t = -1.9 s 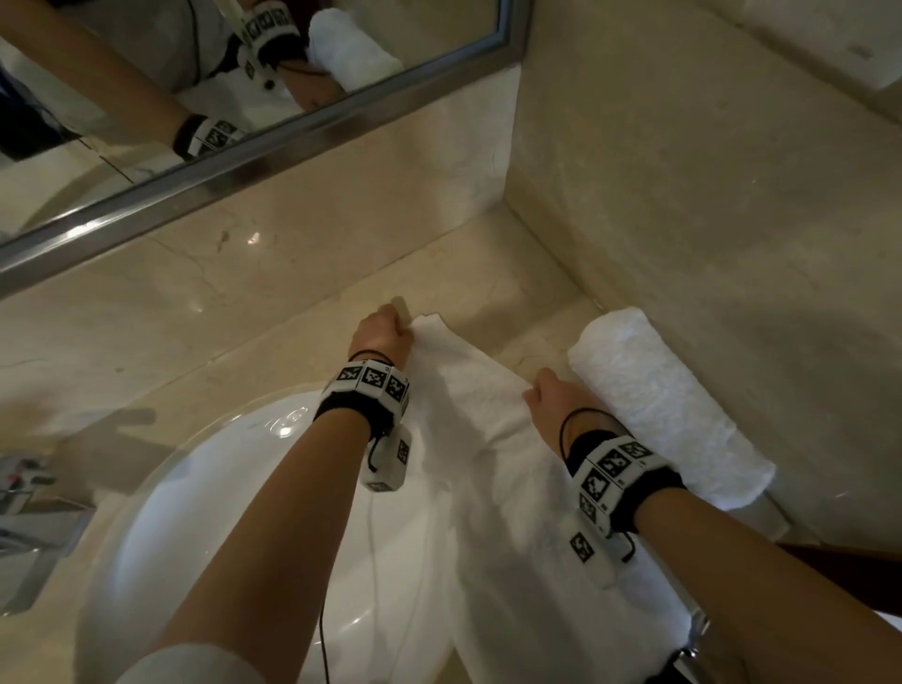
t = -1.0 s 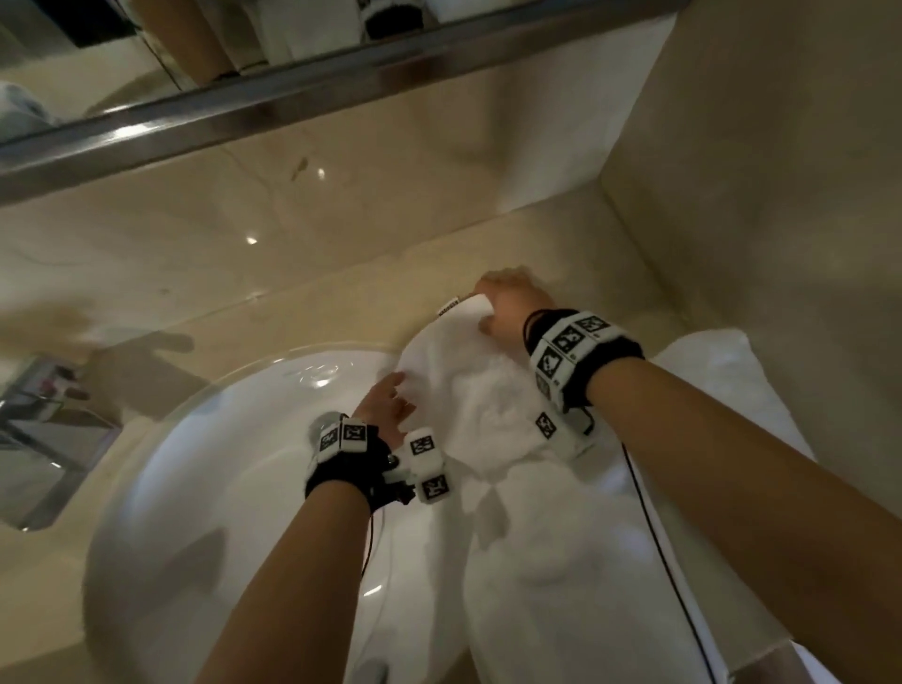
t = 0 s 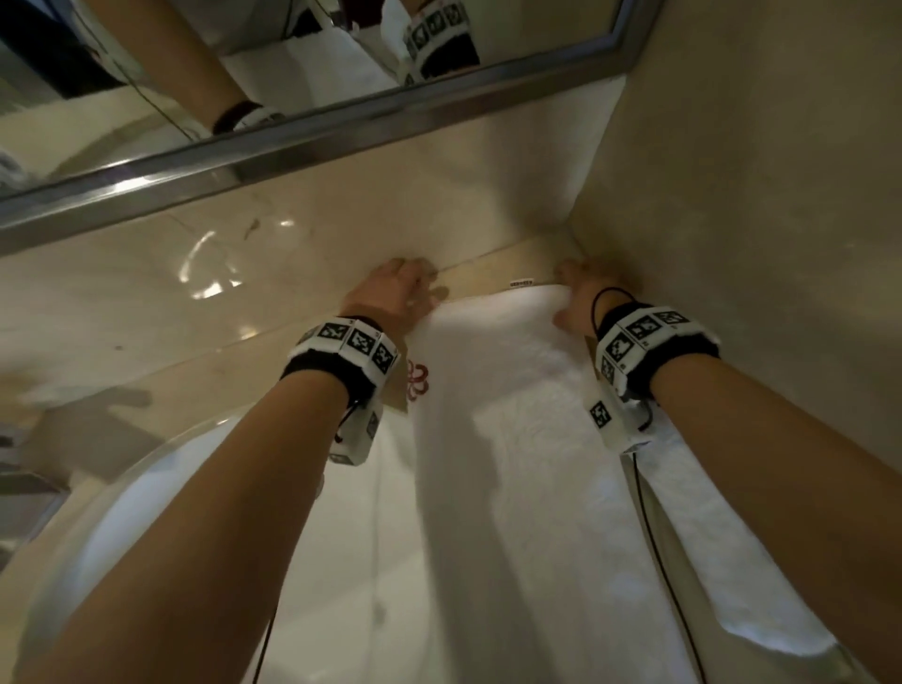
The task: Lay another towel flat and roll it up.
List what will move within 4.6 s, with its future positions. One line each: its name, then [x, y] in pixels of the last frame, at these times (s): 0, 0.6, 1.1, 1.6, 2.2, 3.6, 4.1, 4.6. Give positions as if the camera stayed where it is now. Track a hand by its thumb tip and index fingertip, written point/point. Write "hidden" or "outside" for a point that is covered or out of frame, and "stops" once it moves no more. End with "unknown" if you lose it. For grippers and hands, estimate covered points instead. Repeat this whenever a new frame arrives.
white towel with red logo: [533, 487] [527, 473] [527, 470] [524, 482] [527, 497] [524, 514] stops
left hand: [441, 296]/[430, 289] [401, 326]/[412, 306] [402, 308]/[399, 284] [392, 321]/[399, 315] [394, 322]/[392, 325] [394, 368]/[407, 363] [401, 351]/[397, 334] [407, 373]/[411, 363]
right hand: [554, 319]/[557, 272] [544, 309]/[545, 280] [547, 298]/[552, 296] [532, 300]/[542, 310] [525, 318]/[531, 310] unknown

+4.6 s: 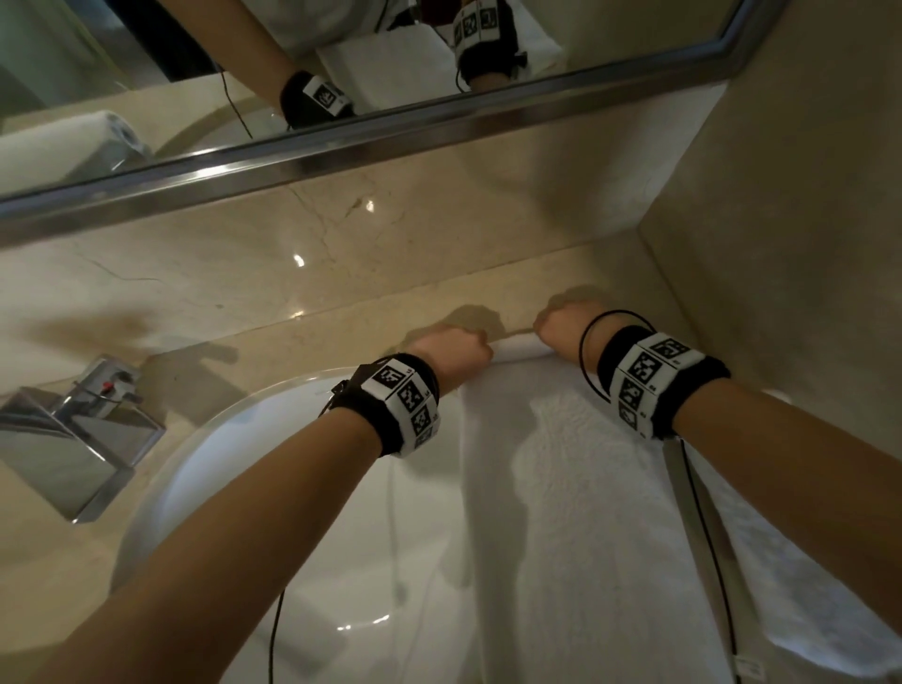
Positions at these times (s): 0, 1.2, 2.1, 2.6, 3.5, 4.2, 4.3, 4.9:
white towel with red logo: [572, 505] [576, 518] [584, 521] [590, 532] [590, 542] [592, 553] [592, 556] [579, 540]
left hand: [471, 357]/[474, 349] [460, 373]/[462, 354] [484, 381]/[482, 360] [474, 393]/[475, 362] [466, 396]/[480, 391] [492, 413]/[490, 380] [491, 413]/[488, 385] [473, 374]/[461, 361]
right hand: [552, 338]/[546, 328] [552, 343]/[532, 327] [547, 364]/[537, 341] [555, 358]/[548, 350] [547, 378]/[537, 352] [564, 384]/[555, 367] [590, 380]/[583, 370] [618, 375]/[615, 341]

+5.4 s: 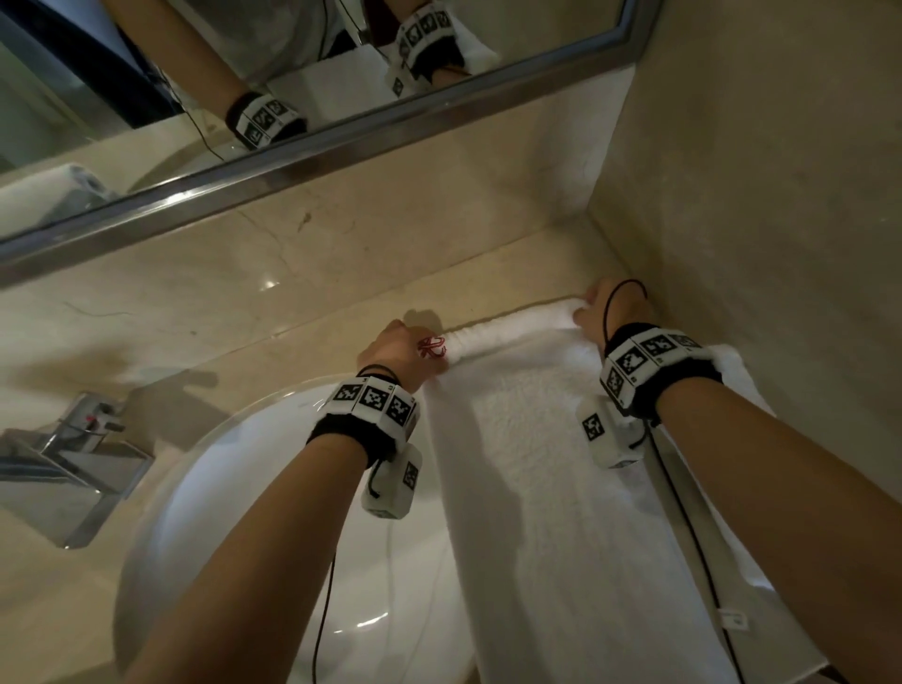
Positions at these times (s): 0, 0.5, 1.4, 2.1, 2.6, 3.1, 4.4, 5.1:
white towel with red logo: [557, 487] [554, 485] [559, 503] [561, 510] [567, 527] [569, 519] [579, 513] [577, 510]
left hand: [448, 358]/[440, 349] [444, 359]/[438, 356] [437, 373]/[437, 341] [427, 380]/[428, 360] [432, 396]/[425, 379] [447, 364]/[436, 339] [466, 380]/[467, 348] [475, 391]/[480, 357]
right hand: [577, 311]/[596, 300] [580, 315]/[594, 302] [555, 330]/[553, 314] unknown

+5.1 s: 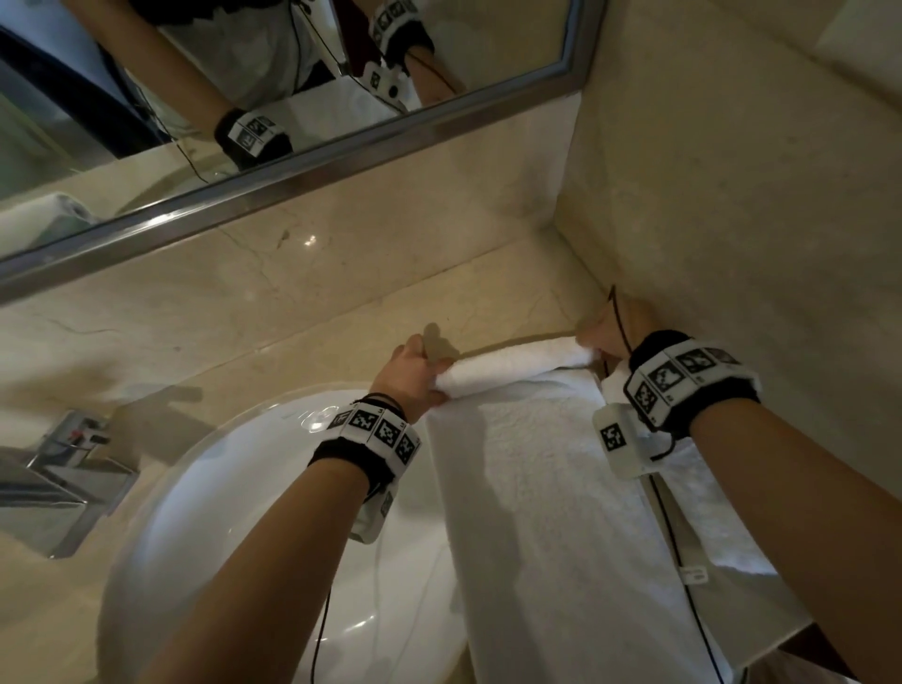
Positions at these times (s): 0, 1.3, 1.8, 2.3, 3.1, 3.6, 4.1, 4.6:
white towel with red logo: [552, 505] [551, 509] [551, 504] [548, 505] [548, 524] [557, 541] [561, 549] [563, 547]
left hand: [452, 395]/[456, 363] [413, 382]/[402, 370] [417, 386]/[403, 368] [420, 380]/[410, 375] [427, 421]/[422, 406] [416, 411]/[418, 411] [424, 416]/[444, 418] [433, 426]/[448, 422]
right hand: [584, 334]/[596, 328] [573, 344]/[585, 344] [571, 336]/[580, 316] [554, 324]/[545, 323] [554, 393]/[537, 365] [544, 392]/[532, 368] [521, 431]/[501, 385] [520, 428]/[510, 401]

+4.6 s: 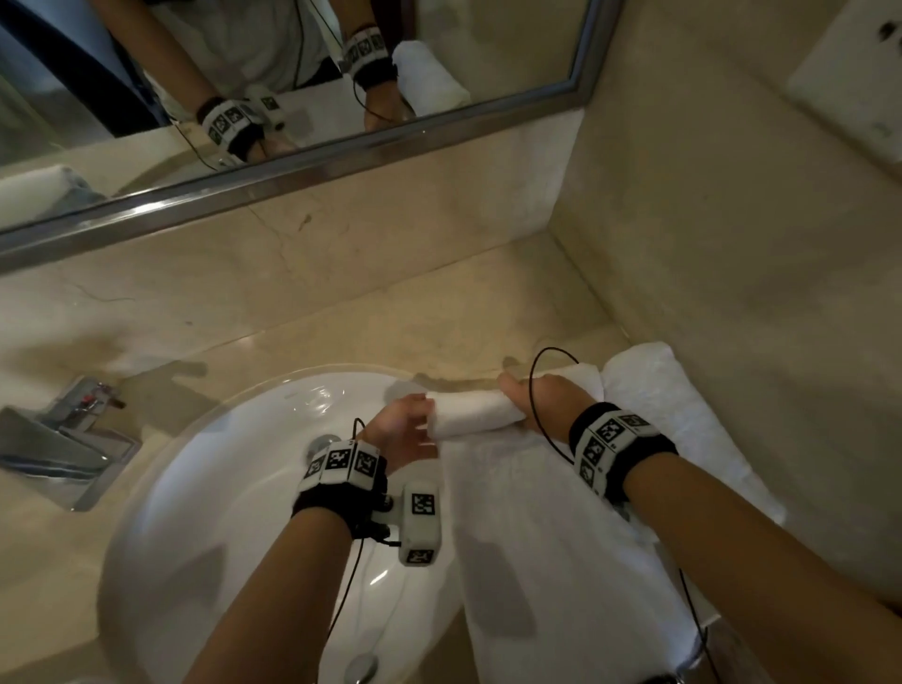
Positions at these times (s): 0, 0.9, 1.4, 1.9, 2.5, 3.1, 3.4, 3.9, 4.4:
white towel with red logo: [552, 519] [556, 553] [559, 559] [539, 546] [523, 492] [521, 451] [522, 450] [524, 452] [527, 463]
left hand: [435, 407]/[449, 403] [453, 458]/[445, 432] [486, 469]/[448, 439] [441, 438]/[434, 408] [427, 370]/[412, 342] [433, 334]/[419, 302] [425, 319]/[415, 303] [420, 319]/[415, 309] [426, 364]/[423, 352]
right hand: [516, 411]/[506, 387] [561, 408]/[551, 384] [568, 428]/[556, 401] [568, 415]/[550, 381] [575, 343]/[557, 322] [561, 298]/[563, 308] [566, 301]/[566, 306] [539, 312]/[537, 294] [541, 332]/[542, 327]

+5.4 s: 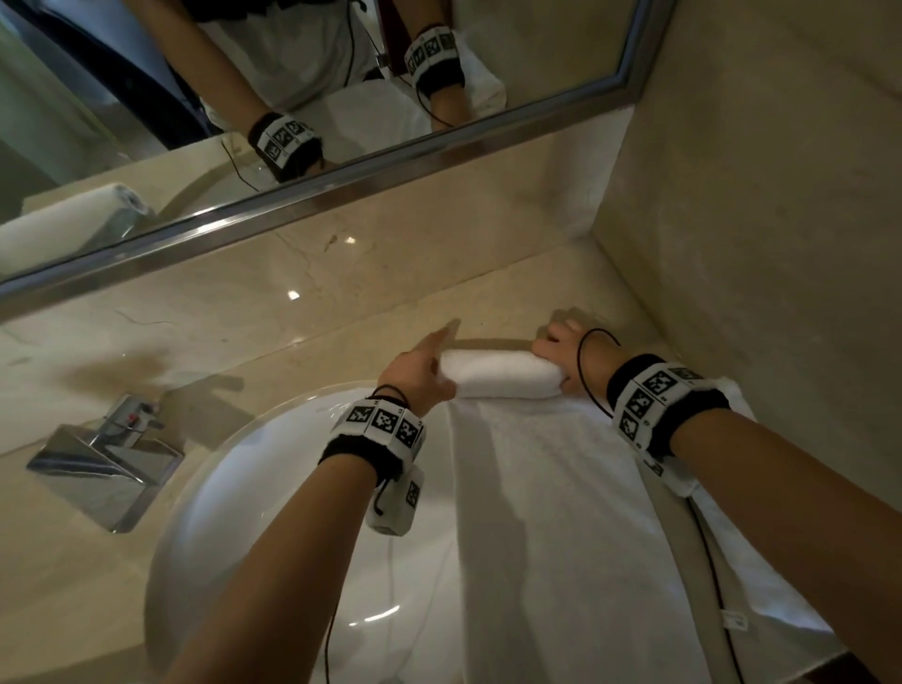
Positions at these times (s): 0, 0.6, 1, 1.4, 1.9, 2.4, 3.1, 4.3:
white towel with red logo: [558, 501] [558, 525] [567, 539] [568, 535] [562, 499] [564, 496] [567, 505] [574, 520]
left hand: [455, 386]/[450, 335] [454, 397]/[448, 369] [452, 392]/[453, 395] [461, 392]/[444, 409] [474, 350]/[458, 364] [475, 363]/[461, 338] [477, 395]/[463, 376] [468, 394]/[459, 410]
right hand: [557, 382]/[534, 350] [575, 398]/[543, 369] [578, 387]/[561, 374] [565, 398]/[557, 377] [572, 353]/[575, 318] [580, 365]/[569, 330] [609, 397]/[585, 356] [633, 372]/[640, 370]

